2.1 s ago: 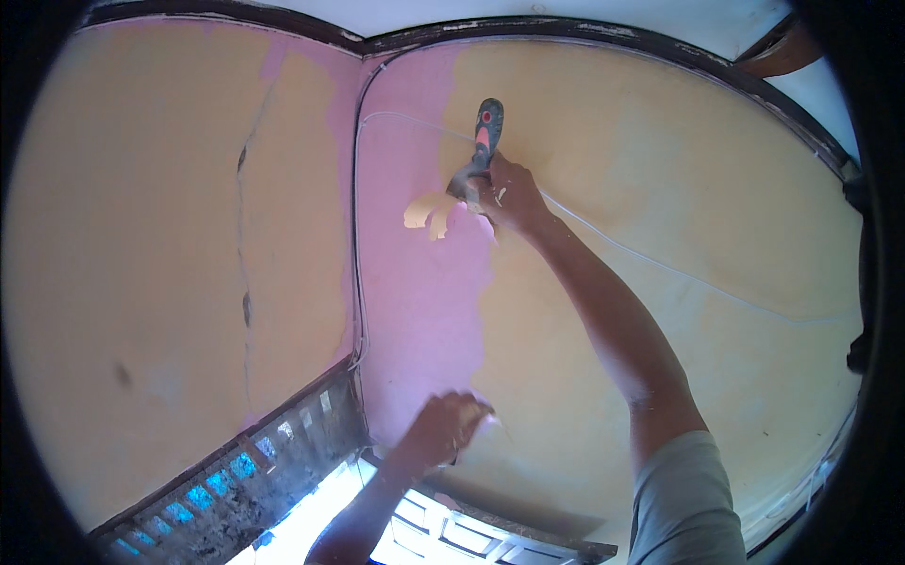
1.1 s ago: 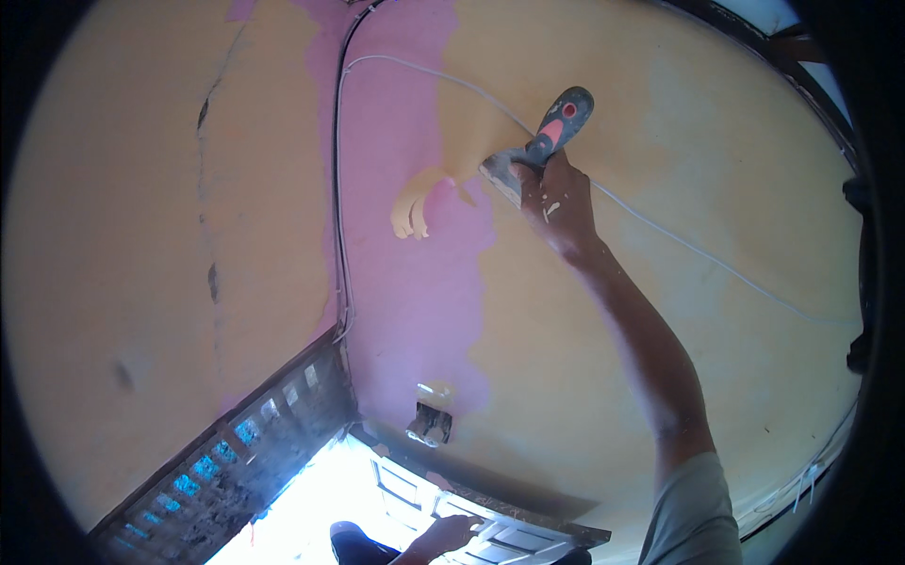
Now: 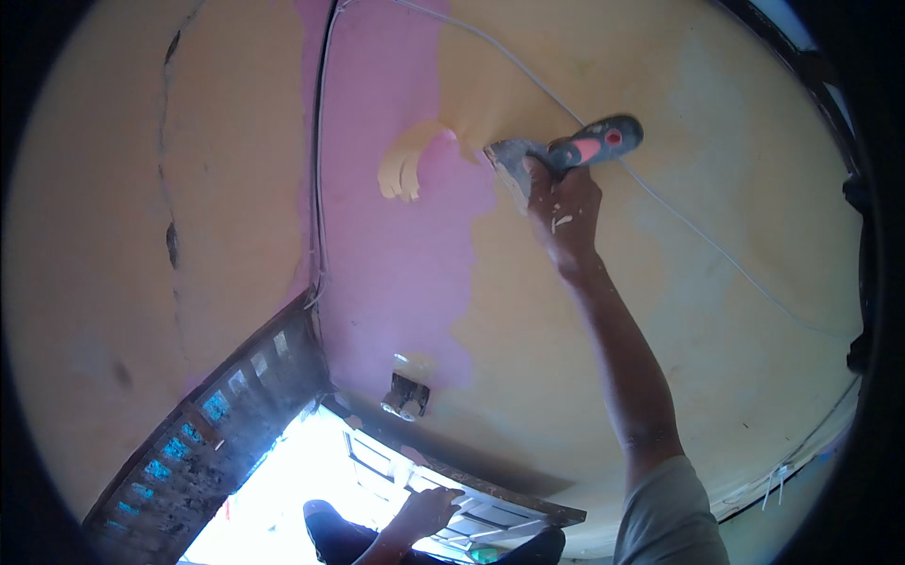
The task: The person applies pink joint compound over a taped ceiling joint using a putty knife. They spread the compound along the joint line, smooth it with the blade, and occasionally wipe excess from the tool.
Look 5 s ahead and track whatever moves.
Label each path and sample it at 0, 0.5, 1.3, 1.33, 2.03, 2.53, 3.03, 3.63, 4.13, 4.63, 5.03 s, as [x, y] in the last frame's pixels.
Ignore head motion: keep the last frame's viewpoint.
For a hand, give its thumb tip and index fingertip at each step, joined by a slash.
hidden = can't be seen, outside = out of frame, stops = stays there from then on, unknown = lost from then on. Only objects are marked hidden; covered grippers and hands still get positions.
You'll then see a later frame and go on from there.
putty knife with black and red handle: [556, 155] [554, 164] [552, 165] [551, 166] [557, 159] [661, 358] [690, 468] [670, 472] [621, 457] [558, 495] [516, 467]
curled strip of peeled yellow paint: [402, 162] [402, 162] [402, 162] [402, 162] [402, 162] [402, 162] [428, 171] [324, 403] hidden hidden hidden
left hand: [459, 507]/[460, 493] [455, 515]/[456, 501] [453, 518]/[453, 505] [451, 519]/[452, 507] [444, 489]/[440, 481] [404, 264]/[397, 218] [425, 150]/[440, 135] [319, 406]/[320, 394] [341, 515]/[331, 496] [544, 528]/[550, 494] [508, 499]/[507, 473]
right hand: [537, 152]/[551, 150] [533, 162]/[547, 161] [524, 167]/[541, 160] [525, 166]/[542, 159] [516, 171]/[529, 173] [633, 349]/[651, 354] [681, 459]/[695, 455] [660, 463]/[672, 460] [607, 455]/[613, 455] [547, 495]/[547, 487] [531, 473]/[535, 463]

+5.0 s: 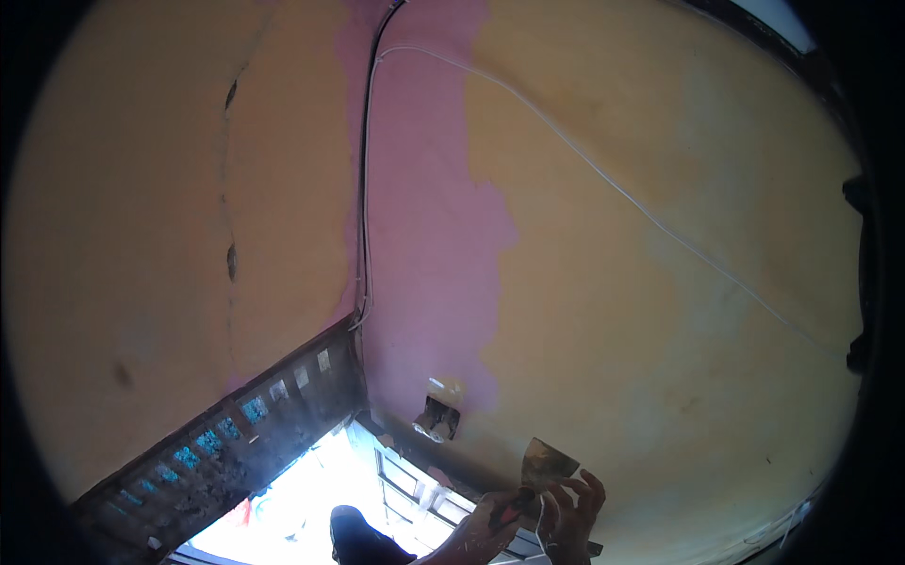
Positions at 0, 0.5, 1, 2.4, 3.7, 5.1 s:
putty knife with black and red handle: [530, 490] [530, 416] [555, 221] [505, 2] [515, 14] [525, 33]
left hand: [519, 521]/[521, 494] [530, 480]/[502, 438] [542, 449]/[496, 397] [409, 473]/[397, 451] [396, 476]/[391, 480] [382, 483]/[382, 482]
right hand: [544, 497]/[549, 487] [534, 441]/[569, 391] [563, 271]/[564, 195] [514, 19]/[505, 1] [531, 27]/[520, 10] [538, 44]/[530, 28]

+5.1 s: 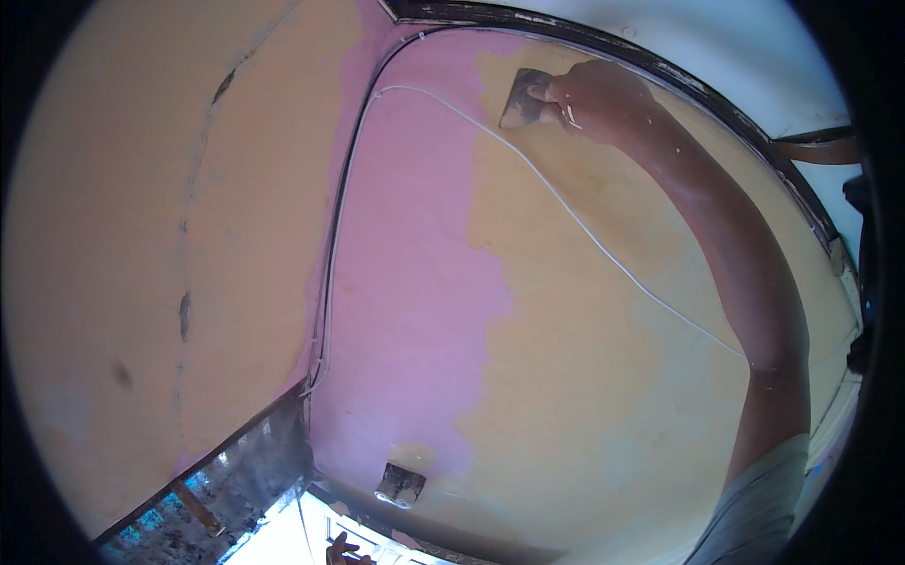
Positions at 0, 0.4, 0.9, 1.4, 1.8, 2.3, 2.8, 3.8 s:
putty knife with black and red handle: [536, 99] [517, 96] [510, 96] [488, 90] [519, 85] [519, 74] [497, 69] [479, 66]
left hand: [360, 557]/[361, 556] [352, 561]/[333, 540] outside/[321, 549] outside/[326, 554] outside stops
right hand: [549, 112]/[540, 94] [528, 109]/[518, 90] [521, 115]/[508, 94] [501, 105]/[492, 85] [531, 101]/[528, 86] [527, 94]/[530, 79] [500, 87]/[504, 74] [481, 88]/[493, 77]

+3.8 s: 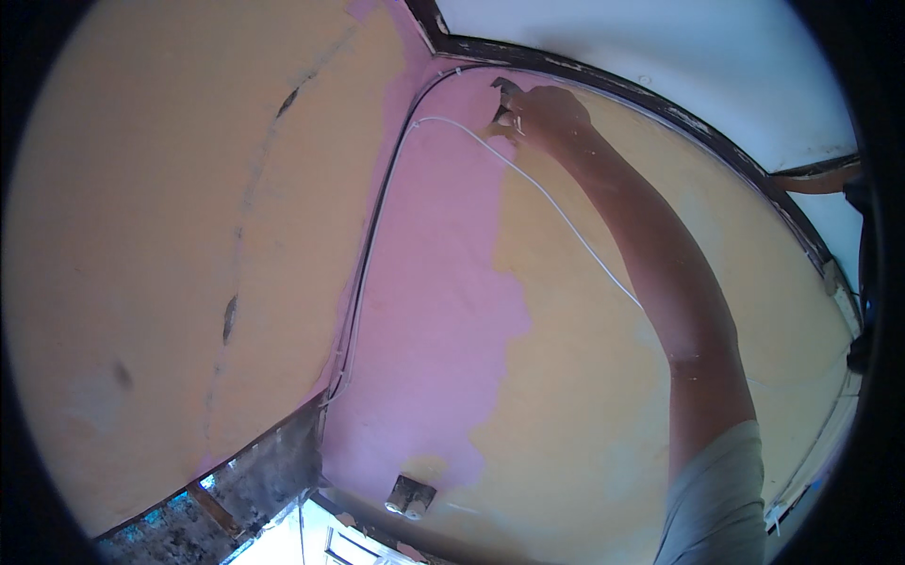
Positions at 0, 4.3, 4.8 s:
putty knife with black and red handle: [508, 103] [525, 95] [494, 90]
right hand: [509, 124]/[520, 115] [522, 105]/[523, 96] [498, 100]/[512, 93]

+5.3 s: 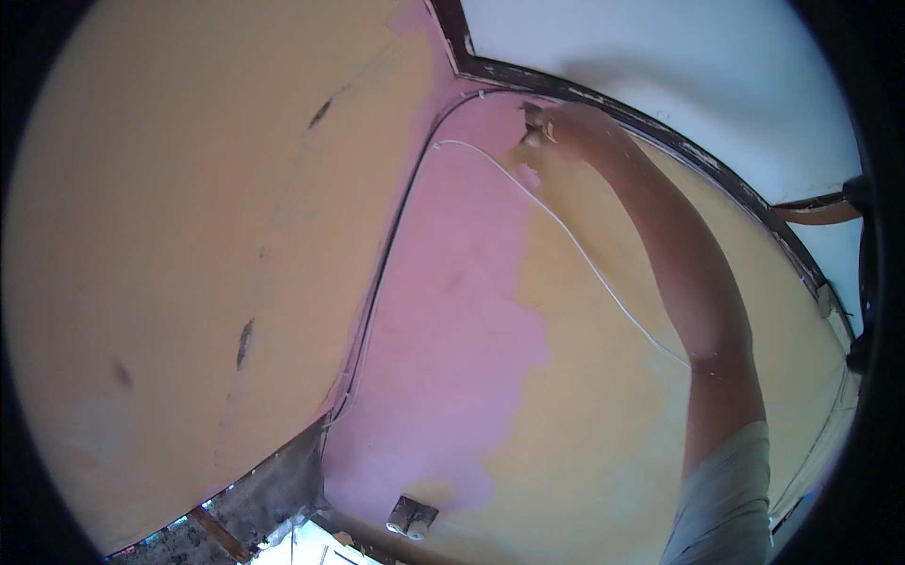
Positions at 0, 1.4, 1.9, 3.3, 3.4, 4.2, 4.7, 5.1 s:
putty knife with black and red handle: [534, 124] outside outside hidden hidden [583, 454] [594, 205] [576, 145]
left hand: outside/[364, 559] [377, 522]/[337, 466] [218, 537]/[187, 511] [192, 456]/[162, 414] [195, 455]/[164, 412] [306, 387]/[262, 340] [566, 223]/[553, 163] [590, 169]/[565, 142]
right hand: [530, 138]/[539, 130] outside outside [474, 543]/[463, 535] [475, 542]/[464, 535] [609, 468]/[578, 456] [591, 204]/[595, 189] [571, 145]/[581, 134]

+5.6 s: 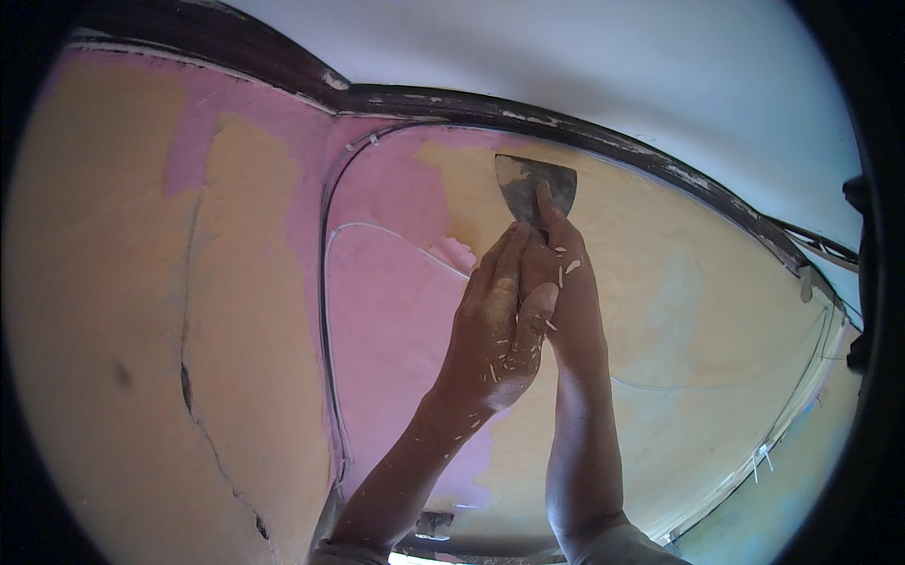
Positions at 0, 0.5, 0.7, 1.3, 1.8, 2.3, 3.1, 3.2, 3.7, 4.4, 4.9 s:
putty knife with black and red handle: [536, 222] [540, 222] [538, 236] [539, 236] [545, 246] [464, 217] [475, 209] [476, 215] [457, 205] [432, 217] [430, 211]
wide flap of peeling yellow paint: [462, 216] [462, 216] [462, 216] [436, 210] [393, 196] [397, 199] [402, 196] [397, 198] [388, 195] [371, 191] [375, 195]
left hand: [541, 282]/[519, 232] [546, 271]/[522, 224] [506, 258]/[489, 209] [416, 230]/[401, 186] [371, 213]/[365, 204] [374, 215]/[368, 213] [381, 213]/[370, 225] [374, 218]/[366, 223] [367, 221]/[361, 228] [356, 222]/[348, 239] [360, 225]/[355, 224]
right hand: [522, 229]/[535, 197] [526, 210]/[537, 179] [530, 226]/[546, 192] [537, 238]/[541, 197] [541, 250]/[542, 216] [445, 234]/[478, 181] [465, 204]/[483, 169] [465, 210]/[483, 174] [445, 212]/[464, 167] [416, 243]/[442, 182] [411, 221]/[438, 171]

